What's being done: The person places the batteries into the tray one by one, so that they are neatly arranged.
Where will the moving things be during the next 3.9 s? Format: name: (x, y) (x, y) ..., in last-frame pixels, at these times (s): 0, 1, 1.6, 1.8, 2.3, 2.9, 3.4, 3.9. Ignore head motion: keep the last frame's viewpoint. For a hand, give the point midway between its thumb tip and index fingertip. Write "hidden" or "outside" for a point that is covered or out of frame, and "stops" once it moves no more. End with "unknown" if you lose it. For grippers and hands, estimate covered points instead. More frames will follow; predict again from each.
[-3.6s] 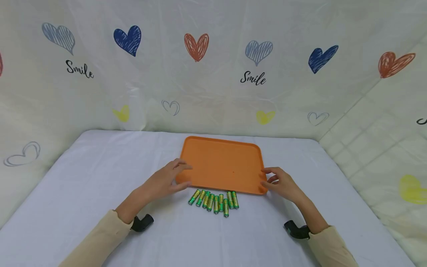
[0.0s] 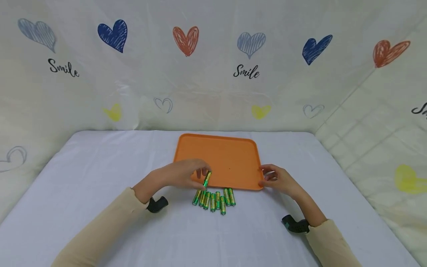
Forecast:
green and yellow battery: (207, 179) (232, 169) (241, 164) (245, 162) (251, 157) (253, 155) (253, 154) (256, 157)
left hand: (214, 182) (238, 172) (248, 167) (251, 164) (257, 160) (259, 158) (259, 158) (263, 160)

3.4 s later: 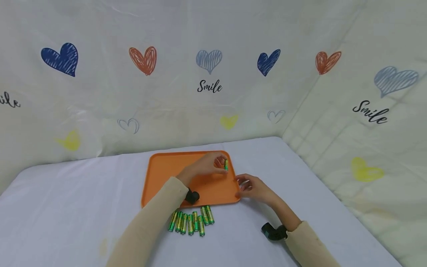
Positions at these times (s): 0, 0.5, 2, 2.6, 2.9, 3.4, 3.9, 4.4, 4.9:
left hand: (233, 168) (236, 170) (234, 170) (227, 166) (224, 164) (225, 166) (223, 179) (215, 194) (198, 207)

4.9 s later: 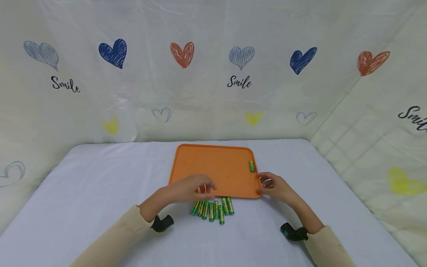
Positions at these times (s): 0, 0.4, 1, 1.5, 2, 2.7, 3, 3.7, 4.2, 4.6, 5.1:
green and yellow battery: (195, 208) (195, 208) (195, 208) (196, 205) (197, 202) (206, 192) (211, 189) (220, 179) (229, 171) (237, 166) (243, 163)
left hand: (219, 196) (210, 201) (204, 209) (203, 208) (203, 206) (213, 195) (218, 192) (227, 182) (235, 174) (244, 170) (250, 165)

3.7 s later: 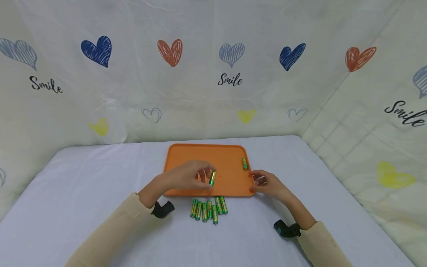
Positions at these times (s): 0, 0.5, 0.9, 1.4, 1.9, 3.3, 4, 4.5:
green and yellow battery: (213, 179) (222, 170) (229, 165) (236, 161) (241, 160) (242, 164) stops
left hand: (219, 182) (228, 173) (236, 168) (242, 164) (248, 163) (249, 165) (246, 164) (244, 165)

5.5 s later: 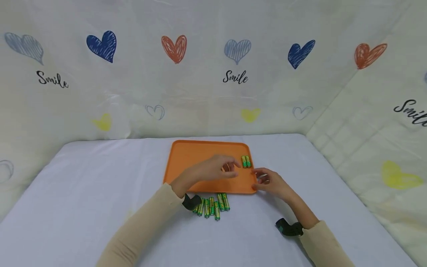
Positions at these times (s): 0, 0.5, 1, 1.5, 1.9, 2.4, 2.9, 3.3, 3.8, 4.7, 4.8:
green and yellow battery: (196, 208) (196, 208) (196, 208) (196, 208) (196, 208) (196, 208) (197, 204) (196, 202) (204, 189) (222, 173) (224, 171)
left hand: (245, 173) (242, 183) (225, 189) (213, 197) (205, 202) (205, 207) (203, 207) (202, 204) (211, 192) (228, 176) (229, 174)

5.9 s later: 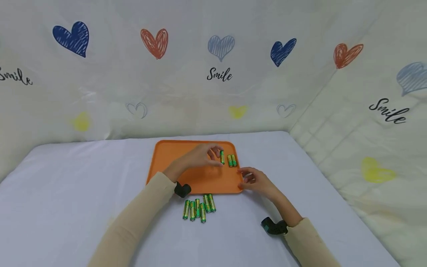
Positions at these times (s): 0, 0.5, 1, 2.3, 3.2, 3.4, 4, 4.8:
left hand: (228, 160) (235, 161) (235, 161) (231, 159) (216, 170) (212, 176) (199, 192) (192, 209)

